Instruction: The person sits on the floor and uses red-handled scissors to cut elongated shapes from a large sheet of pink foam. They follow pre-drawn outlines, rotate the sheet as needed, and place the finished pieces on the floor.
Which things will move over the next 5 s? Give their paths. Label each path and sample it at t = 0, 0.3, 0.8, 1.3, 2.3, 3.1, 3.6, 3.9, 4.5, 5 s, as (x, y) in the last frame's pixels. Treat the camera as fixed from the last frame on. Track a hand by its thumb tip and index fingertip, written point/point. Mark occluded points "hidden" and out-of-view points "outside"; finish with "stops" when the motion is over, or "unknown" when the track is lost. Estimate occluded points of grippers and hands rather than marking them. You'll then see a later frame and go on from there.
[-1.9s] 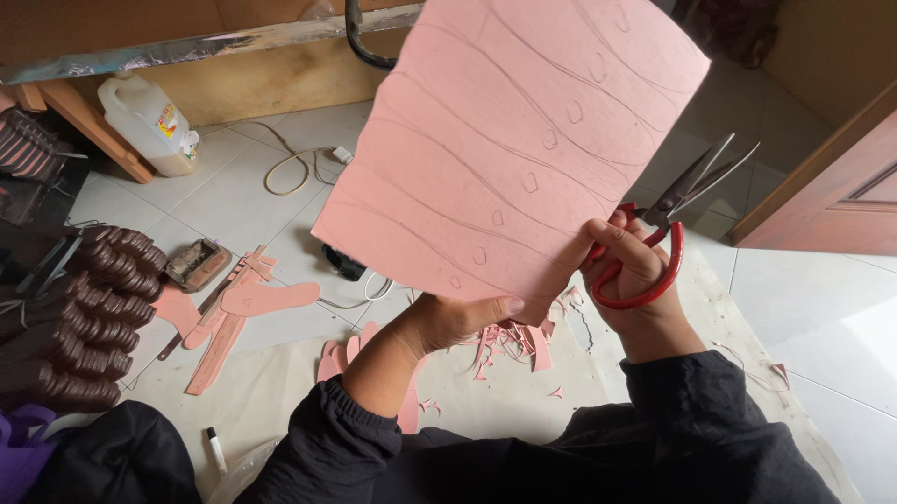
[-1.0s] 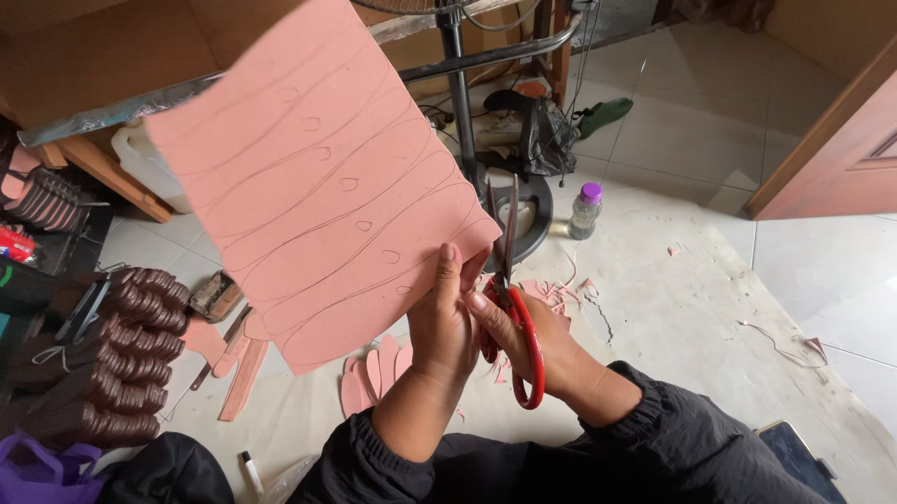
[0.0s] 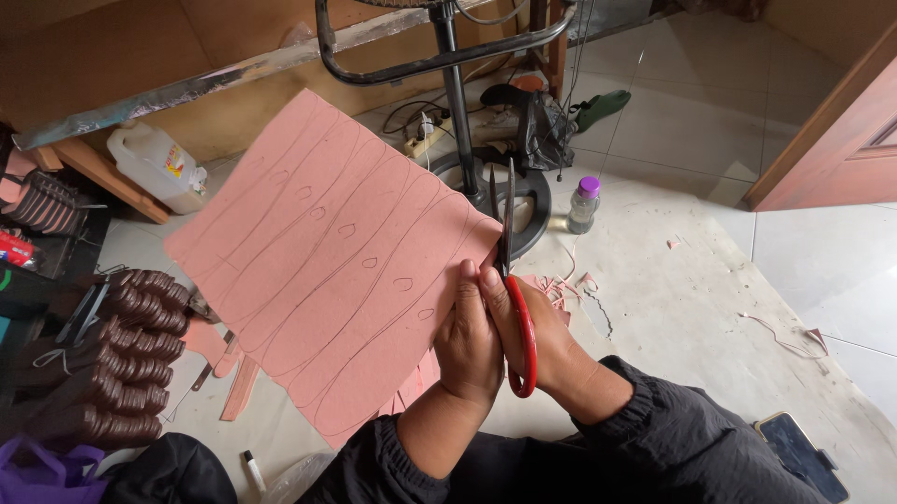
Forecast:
large pink foam sheet with drawn outlines: (331, 252) (303, 248) (302, 221) (317, 189) (309, 199) (343, 171) (375, 159) (381, 156) (422, 156) (428, 152)
red-handled scissors: (507, 283) (508, 281) (507, 276) (527, 286) (531, 286) (554, 284) (564, 285) (570, 283) (586, 293) (592, 300)
left hand: (472, 279)/(486, 273) (464, 268)/(497, 261) (442, 268)/(471, 249) (451, 264)/(479, 242) (458, 265)/(489, 244) (464, 254)/(501, 244) (479, 259)/(515, 247) (487, 259)/(522, 261) (501, 262)/(528, 242) (502, 269)/(526, 250)
right hand: (488, 271)/(477, 314) (486, 269)/(486, 319) (497, 275)/(508, 329) (501, 301)/(513, 319) (513, 286)/(528, 328) (534, 290)/(555, 329) (542, 290)/(557, 320) (549, 293)/(566, 322) (565, 306)/(572, 323) (571, 313)/(594, 337)

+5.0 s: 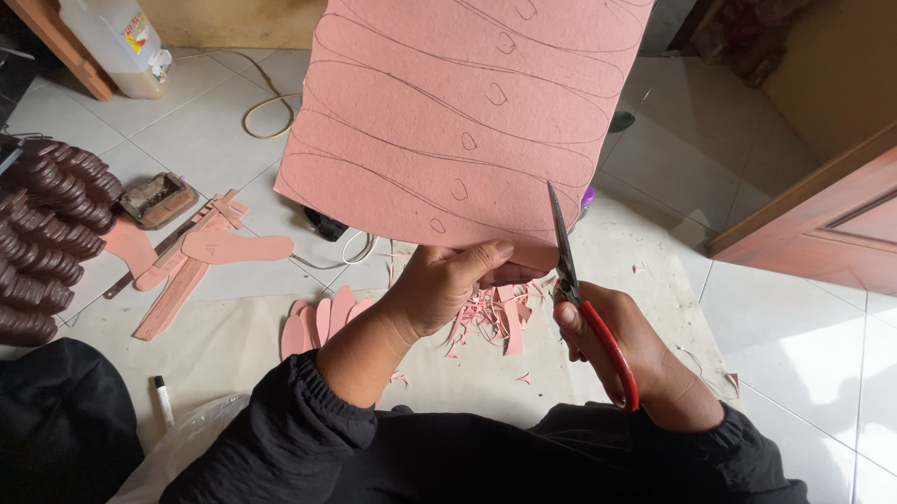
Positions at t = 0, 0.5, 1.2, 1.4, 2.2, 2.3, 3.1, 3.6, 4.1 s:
large pink foam sheet with drawn outlines: (462, 101) (500, 111) (498, 116) (508, 121) (536, 115) (558, 121) (602, 107) (594, 109) (590, 130)
red-handled scissors: (577, 297) (572, 307) (562, 313) (561, 319) (562, 301) (561, 306) (569, 310) (565, 312) (562, 320)
left hand: (506, 244)/(531, 232) (507, 257)/(532, 252) (493, 261)/(520, 254) (492, 261)/(521, 255) (518, 251)/(523, 227) (516, 254)/(521, 232) (524, 261)/(531, 237) (495, 228)/(510, 222) (481, 228)/(487, 228)
right hand: (559, 304)/(565, 333) (552, 321)/(567, 343) (537, 325)/(556, 351) (536, 329)/(573, 359) (537, 311)/(559, 335) (537, 314)/(555, 334) (543, 316)/(547, 332) (536, 324)/(554, 342) (533, 330)/(548, 354)

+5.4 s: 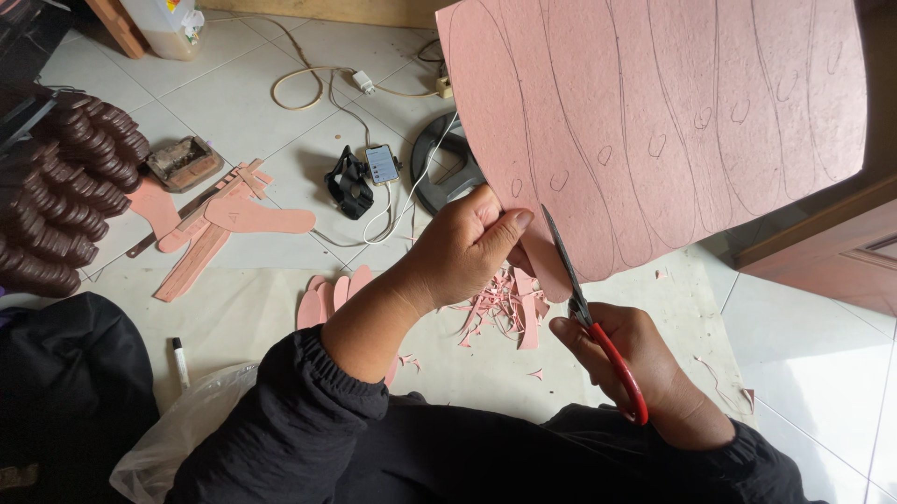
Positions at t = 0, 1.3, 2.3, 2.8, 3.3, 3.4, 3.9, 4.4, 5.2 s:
large pink foam sheet with drawn outlines: (652, 119) (682, 131) (681, 128) (669, 134) (661, 127) (660, 131) (575, 164) (602, 170) (607, 164)
red-handled scissors: (586, 315) (594, 318) (596, 318) (598, 316) (588, 311) (584, 309) (559, 327) stops
left hand: (524, 218)/(522, 219) (541, 232)/(545, 238) (546, 238)/(554, 243) (548, 236)/(556, 241) (506, 200)/(515, 198) (504, 200)/(513, 194) (487, 199)/(493, 202) (481, 205)/(491, 213) (479, 202)/(494, 204)
right hand: (553, 322)/(573, 355) (574, 339)/(580, 362) (569, 334)/(582, 364) (570, 326)/(593, 362) (562, 324)/(586, 351) (554, 326)/(571, 350) (542, 343)/(549, 373) (534, 336)/(535, 366) (534, 342)/(548, 370)

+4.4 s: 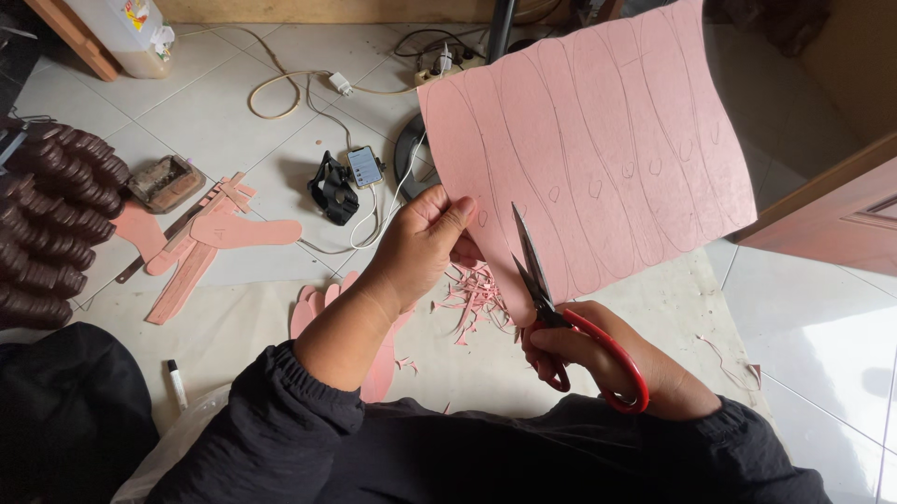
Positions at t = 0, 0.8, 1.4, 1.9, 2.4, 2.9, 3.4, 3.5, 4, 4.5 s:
large pink foam sheet with drawn outlines: (589, 157) (593, 150) (528, 108) (511, 123) (547, 101) (592, 120) (568, 147) (571, 141) (578, 138) (589, 139)
red-handled scissors: (555, 319) (557, 320) (551, 323) (577, 308) (576, 305) (557, 313) (553, 313) (549, 313) (538, 309) (532, 311)
left hand: (467, 204)/(478, 210) (464, 201)/(481, 202) (432, 180)/(448, 177) (428, 186)/(443, 190) (426, 181)/(443, 177) (441, 189)/(442, 207) (450, 197)/(458, 213) (457, 202)/(464, 216) (453, 202)/(466, 210) (444, 197)/(461, 207)
right hand: (532, 335)/(536, 365) (533, 340)/(550, 368) (530, 342)/(538, 366) (551, 330)/(569, 354) (550, 321)/(581, 356) (542, 322)/(570, 366) (535, 328)/(551, 365) (531, 331)/(543, 361) (520, 325)/(528, 349) (514, 330)/(522, 351)

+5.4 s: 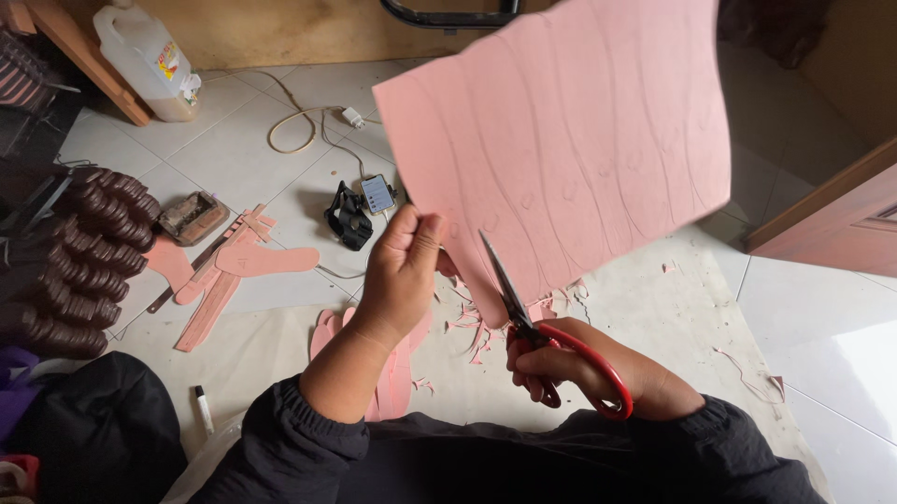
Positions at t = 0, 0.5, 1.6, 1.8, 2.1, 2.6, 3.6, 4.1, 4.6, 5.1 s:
large pink foam sheet with drawn outlines: (563, 151) (426, 94) (416, 93) (375, 98) (418, 122) (416, 121) (486, 355) stops
red-handled scissors: (533, 333) (606, 279) (689, 226) (609, 250) (618, 243) (646, 232) (588, 319) (591, 317) stops
left hand: (437, 219)/(446, 234) (421, 206)/(425, 194) (472, 233)/(491, 229) (487, 232)/(508, 226) (488, 250)/(492, 260) (532, 300)/(546, 320) (505, 245)/(466, 266) (517, 252)/(472, 275) stops
right hand: (521, 364)/(525, 380) (578, 283)/(572, 294) (654, 206)/(634, 214) (564, 257)/(550, 255) (562, 262)/(555, 276) (593, 240)/(583, 232) (565, 345)/(575, 337) (565, 349)/(586, 333) (570, 319)/(592, 337) (565, 316)/(598, 342)

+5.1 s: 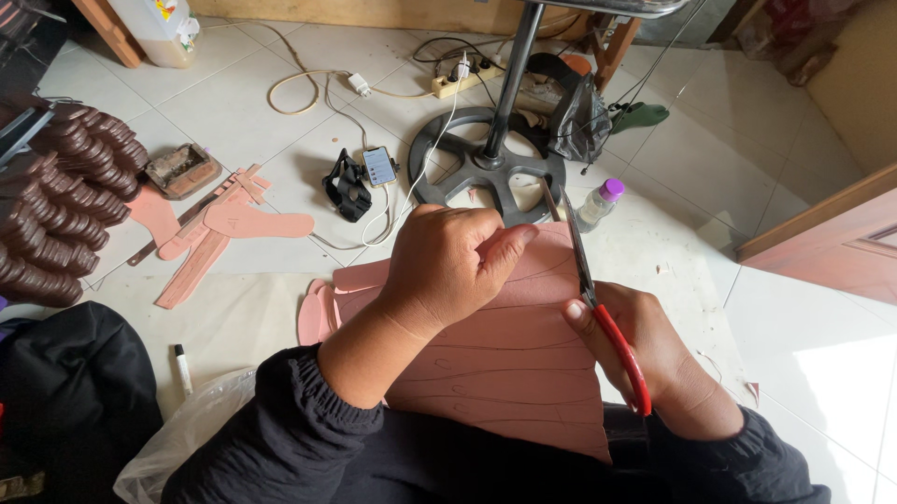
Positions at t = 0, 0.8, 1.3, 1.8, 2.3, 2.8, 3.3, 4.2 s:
large pink foam sheet with drawn outlines: (488, 340) (494, 346) (483, 341) (463, 330) (465, 334) (463, 333) (495, 259) (402, 69)
red-handled scissors: (593, 302) (606, 305) (611, 308) (600, 310) (602, 314) (603, 315) (618, 283) (632, 293)
left hand: (532, 228)/(488, 255) (542, 239)/(494, 257) (541, 243)/(478, 266) (537, 259)/(479, 263) (544, 272)/(482, 272) (538, 280)/(487, 271) (488, 199)/(421, 157) (529, 314)/(523, 203)
right hand: (567, 304)/(595, 332) (576, 310)/(607, 344) (581, 321)/(610, 337) (574, 332)/(604, 335) (573, 334)/(595, 338) (568, 336)/(609, 342) (585, 296)/(626, 316) (595, 293)/(589, 300)

